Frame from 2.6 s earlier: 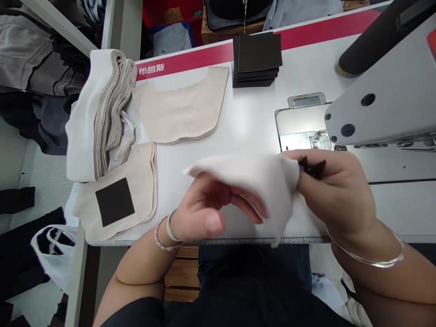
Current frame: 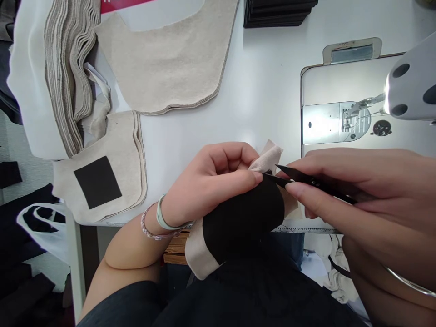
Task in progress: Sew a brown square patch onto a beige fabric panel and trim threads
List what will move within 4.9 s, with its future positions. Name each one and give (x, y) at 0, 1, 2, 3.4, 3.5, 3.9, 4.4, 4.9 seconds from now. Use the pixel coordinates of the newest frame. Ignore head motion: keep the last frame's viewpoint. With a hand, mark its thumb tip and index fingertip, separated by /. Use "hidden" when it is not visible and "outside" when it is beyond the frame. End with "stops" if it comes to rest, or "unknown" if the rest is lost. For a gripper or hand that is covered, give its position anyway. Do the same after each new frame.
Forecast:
black thread snips: (308, 183) (309, 185) (306, 184) (307, 191) (304, 185) (317, 190) (302, 186) (307, 195)
left hand: (269, 173)/(263, 179) (270, 173)/(267, 180) (264, 166)/(254, 175) (270, 167)/(246, 181) (271, 168)/(245, 182) (272, 169)/(245, 183) (270, 167)/(249, 179) (268, 166)/(252, 177)
right hand: (290, 185)/(284, 194) (290, 188)/(285, 199) (288, 178)/(278, 181) (280, 180)/(281, 188) (279, 177)/(281, 188) (273, 173)/(281, 188) (291, 165)/(284, 189) unknown

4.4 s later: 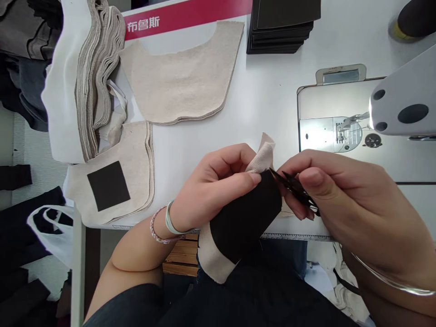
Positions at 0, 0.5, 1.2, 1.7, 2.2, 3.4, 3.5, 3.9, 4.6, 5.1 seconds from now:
beige fabric panel with dark brown patch: (243, 214) (245, 212) (268, 166) (267, 173) (268, 177) (269, 182) (270, 184) (265, 196) (271, 189) (275, 182)
black thread snips: (297, 191) (301, 197) (324, 183) (316, 181) (313, 180) (307, 180) (307, 179) (319, 179) (321, 184) (312, 176)
left hand: (270, 173)/(252, 184) (268, 173)/(254, 182) (272, 184)/(268, 181) (265, 179)/(269, 184) (263, 179)/(270, 186) (269, 182)/(272, 188) (271, 182)/(271, 190) (269, 174)/(263, 187) (264, 179)/(266, 184) (258, 184)/(271, 189)
right hand: (287, 173)/(283, 193) (310, 197)/(280, 185) (280, 179)/(283, 194) (276, 178)/(290, 198) (277, 178)/(292, 197) (277, 182)/(285, 197) (278, 182)/(280, 197) (284, 179)/(275, 187) (281, 180)/(286, 202) (279, 175)/(285, 200)

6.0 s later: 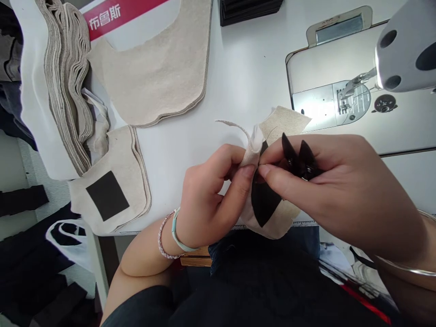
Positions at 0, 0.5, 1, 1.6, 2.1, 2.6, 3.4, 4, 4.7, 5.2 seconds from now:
beige fabric panel with dark brown patch: (262, 180) (262, 182) (252, 180) (250, 177) (252, 176) (252, 176) (251, 178) (251, 179) (249, 181) (247, 183)
black thread snips: (299, 160) (300, 161) (294, 165) (288, 171) (289, 171) (289, 171) (290, 174) (288, 174) stops
left hand: (253, 171)/(258, 175) (253, 167)/(260, 173) (244, 155)/(249, 157) (244, 158)/(243, 165) (247, 158)/(243, 168) (247, 159)/(246, 165) (249, 158)/(265, 154) (248, 159)/(245, 172) (249, 158)/(244, 172) (248, 157)/(249, 168)
right hand: (266, 165)/(275, 186) (266, 165)/(262, 180) (275, 164)/(281, 187) (265, 174)/(302, 199) (265, 176)/(307, 199) (267, 172)/(311, 197) (271, 173)/(305, 198) (272, 173)/(302, 197) (272, 173)/(274, 187) (272, 175)/(276, 188)

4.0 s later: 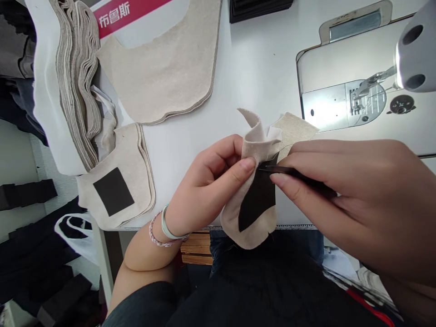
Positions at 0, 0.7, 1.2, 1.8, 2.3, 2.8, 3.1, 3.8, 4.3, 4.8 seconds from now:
beige fabric panel with dark brown patch: (259, 180) (257, 182) (255, 184) (255, 184) (255, 182) (255, 182) (254, 183) (250, 182) (261, 188) (266, 187)
black thread snips: (298, 176) (296, 178) (297, 178) (297, 178) (297, 178) (297, 178) (294, 178) (294, 179) (299, 161) (295, 160)
left hand: (257, 160)/(253, 173) (259, 158)/(253, 173) (258, 158)/(258, 169) (256, 156)/(253, 169) (259, 158)/(256, 168) (258, 158)/(258, 162) (258, 160)/(253, 170) (252, 157)/(250, 165) (263, 169)/(265, 177) (265, 175)/(268, 178)
right hand: (281, 175)/(313, 201) (282, 175)/(282, 189) (282, 176)/(285, 190) (282, 175)/(291, 192) (280, 176)/(302, 198) (279, 176)/(307, 201) (278, 177)/(289, 197) (281, 178)/(288, 194) (273, 172)/(275, 190) (274, 171)/(287, 195)

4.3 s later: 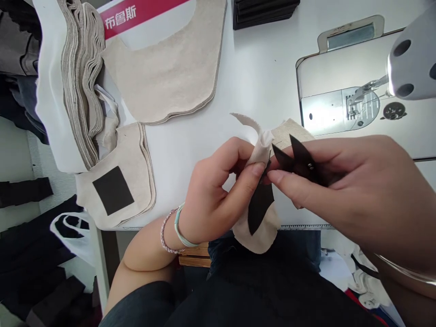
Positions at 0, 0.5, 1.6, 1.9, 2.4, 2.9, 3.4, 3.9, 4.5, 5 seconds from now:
beige fabric panel with dark brown patch: (262, 186) (267, 186) (268, 186) (268, 185) (285, 116) (288, 121) (282, 135) (279, 151) (291, 173) (289, 166)
black thread snips: (298, 162) (295, 161) (295, 163) (296, 162) (324, 158) (333, 162) (306, 189) hidden hidden hidden
left hand: (264, 168)/(266, 176) (266, 175)/(269, 177) (267, 173)/(273, 180) (269, 171)/(272, 178) (275, 187)/(291, 187) (255, 169)/(256, 133) (286, 190)/(319, 184) (302, 258)/(312, 248) (281, 195)/(268, 130) (280, 182)/(258, 158)
right hand: (274, 171)/(276, 189) (275, 171)/(287, 194) (279, 172)/(283, 190) (277, 171)/(277, 189) (284, 144)/(299, 167) (287, 150)/(301, 169) unknown

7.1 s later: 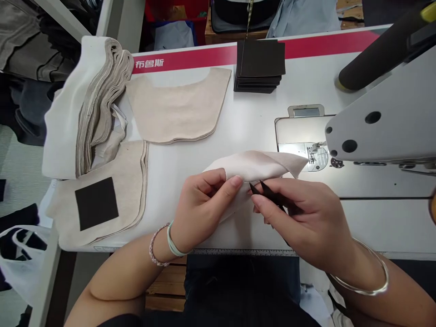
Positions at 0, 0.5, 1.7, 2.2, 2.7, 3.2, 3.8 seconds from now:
right hand: (258, 196)/(259, 209) (257, 195)/(261, 209) (257, 194)/(263, 208) (257, 197)/(265, 211) (257, 194)/(265, 210) (257, 194)/(259, 202) (257, 196)/(257, 201)

